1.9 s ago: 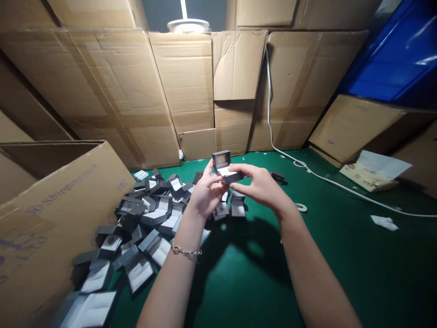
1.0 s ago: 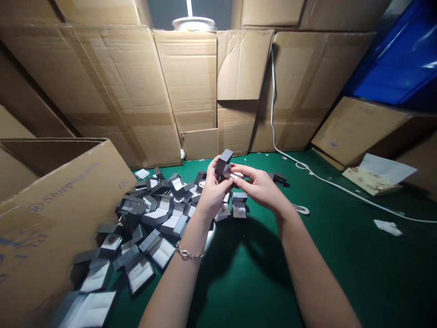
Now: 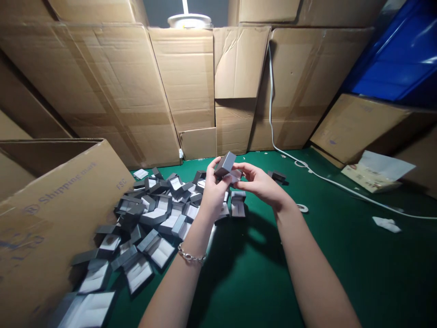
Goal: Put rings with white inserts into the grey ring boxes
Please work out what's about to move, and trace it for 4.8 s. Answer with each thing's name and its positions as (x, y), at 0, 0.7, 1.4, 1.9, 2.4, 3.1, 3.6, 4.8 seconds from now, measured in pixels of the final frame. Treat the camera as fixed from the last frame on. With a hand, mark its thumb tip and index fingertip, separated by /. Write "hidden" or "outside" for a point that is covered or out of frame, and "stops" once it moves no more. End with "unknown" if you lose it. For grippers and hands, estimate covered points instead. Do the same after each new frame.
grey ring box: (227, 168) (218, 172) (231, 187) (234, 187) (236, 184) (239, 186) (239, 184) (262, 179)
white ring insert: (234, 174) (222, 174) (230, 190) (233, 190) (234, 187) (238, 190) (240, 189) (261, 187)
white lid liner: hidden (291, 243) (250, 176) (241, 179) (236, 174) (241, 176) (237, 175) (261, 175)
left hand: (231, 176)/(220, 159) (217, 178)/(213, 168) (222, 172)/(238, 180) (222, 173)/(242, 180) (221, 172)/(244, 181) (225, 172)/(248, 178) (223, 171)/(236, 171) (245, 194)/(239, 174)
right hand: (234, 185)/(227, 168) (284, 233)/(283, 223) (258, 177)/(252, 175) (245, 178)/(237, 164) (236, 174)/(236, 163) (248, 178)/(244, 171) (244, 177)/(244, 179) (267, 172)/(259, 168)

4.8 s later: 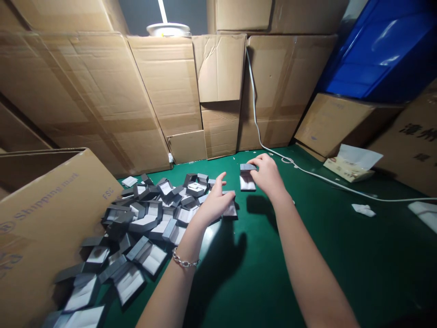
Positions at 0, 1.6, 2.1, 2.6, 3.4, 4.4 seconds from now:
grey ring box: (248, 178) (245, 191) stops
grey ring box: (266, 175) (266, 175) (260, 173) (261, 175) (261, 167) (258, 201)
white ring insert: (248, 185) (244, 198) stops
white lid liner: (247, 174) (244, 190) stops
white ring insert: (129, 181) hidden hidden hidden (178, 155) (242, 217)
right hand: (253, 170)/(246, 167) (274, 176)/(274, 173) (259, 176)/(262, 168) (260, 179)/(260, 169) (261, 179)/(258, 172) (266, 192)/(257, 190)

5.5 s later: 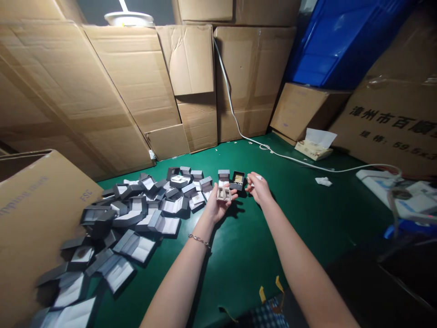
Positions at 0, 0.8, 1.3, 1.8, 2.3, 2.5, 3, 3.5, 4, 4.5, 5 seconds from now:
grey ring box: (238, 181) (241, 181) (248, 178) (244, 180) (234, 188) (236, 186) (234, 192) (223, 184) (223, 179) (230, 180) (235, 180)
white ring insert: (223, 194) (218, 195) (225, 181) (234, 185) (226, 212) (231, 214) (233, 222) (227, 211) (221, 202) (229, 205) (229, 198)
white lid liner: (257, 179) (260, 177) (263, 175) (255, 178) (248, 180) (250, 179) (244, 182) (241, 179) (238, 175) (233, 177) (240, 176)
left hand: (216, 185)/(229, 184) (213, 188)/(223, 183) (230, 183)/(227, 174) (237, 192)/(238, 182) (229, 215)/(236, 191) (229, 218)/(239, 196) (233, 227)/(232, 208) (223, 213)/(220, 198) (220, 209)/(219, 192) (226, 212)/(226, 194) (226, 206)/(230, 194)
right hand: (248, 175)/(250, 172) (246, 177)/(245, 175) (252, 173)/(253, 171) (245, 177)/(245, 176) (238, 181)/(237, 180) (239, 179)/(238, 180) (236, 183)/(236, 183) unknown

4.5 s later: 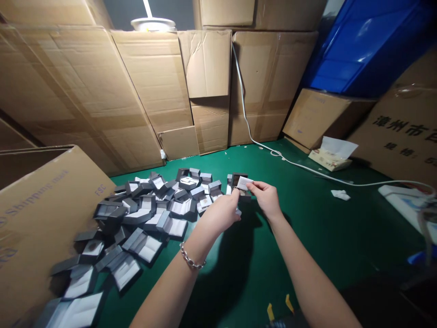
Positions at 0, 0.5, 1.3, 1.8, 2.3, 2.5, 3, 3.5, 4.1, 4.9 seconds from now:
grey ring box: (241, 187) (246, 187) (248, 187) (244, 189) (245, 189) (246, 188) (250, 187) (252, 187) (252, 188) (245, 202)
white ring insert: (238, 212) (239, 205) (240, 194) (239, 195) (242, 195) (241, 194) (244, 194) (242, 192) (249, 194) (249, 205)
left hand: (234, 219)/(236, 201) (235, 213)/(241, 201) (241, 201)/(239, 189) (240, 200)/(240, 188) (244, 200)/(243, 195) (243, 200)/(240, 185) (246, 198)/(243, 192) (250, 197)/(246, 187) (242, 192)/(246, 188) (246, 205)/(245, 206)
right hand: (247, 183)/(247, 183) (250, 182)/(254, 182) (248, 187)/(249, 181) (246, 189)/(247, 184) (245, 189)/(248, 184) (245, 189)/(248, 183) (249, 186)/(251, 182) (252, 185)/(254, 181) (251, 184)/(250, 183) (239, 197)/(238, 196)

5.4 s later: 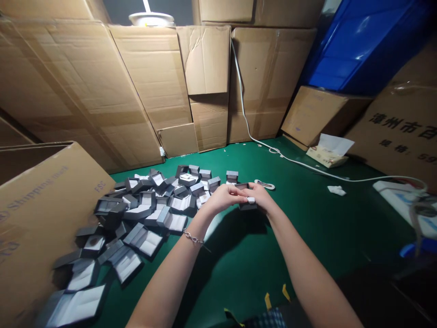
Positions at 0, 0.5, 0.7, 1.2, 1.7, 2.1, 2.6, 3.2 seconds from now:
grey ring box: (247, 198) (245, 201) (246, 202) (248, 201) (253, 191) (211, 156) (140, 141) (241, 175)
white lid liner: hidden hidden hidden hidden hidden (209, 150) (136, 133) (240, 170)
small white oblong tool: (265, 185) (265, 185) (265, 185) (265, 185) (265, 185) (260, 182) (210, 165) (113, 172)
left hand: (249, 200)/(246, 201) (254, 199)/(249, 204) (252, 198)/(248, 204) (252, 200)/(250, 201) (253, 204)/(256, 194) (212, 167)/(210, 158) (147, 151)/(135, 144) (238, 188)/(242, 182)
right hand: (241, 192)/(238, 191) (236, 194)/(237, 195) (235, 195)/(236, 195) (238, 193)/(237, 193) (248, 183)/(245, 183) (260, 186)/(261, 179) (238, 147)/(235, 149) (234, 161)/(234, 159)

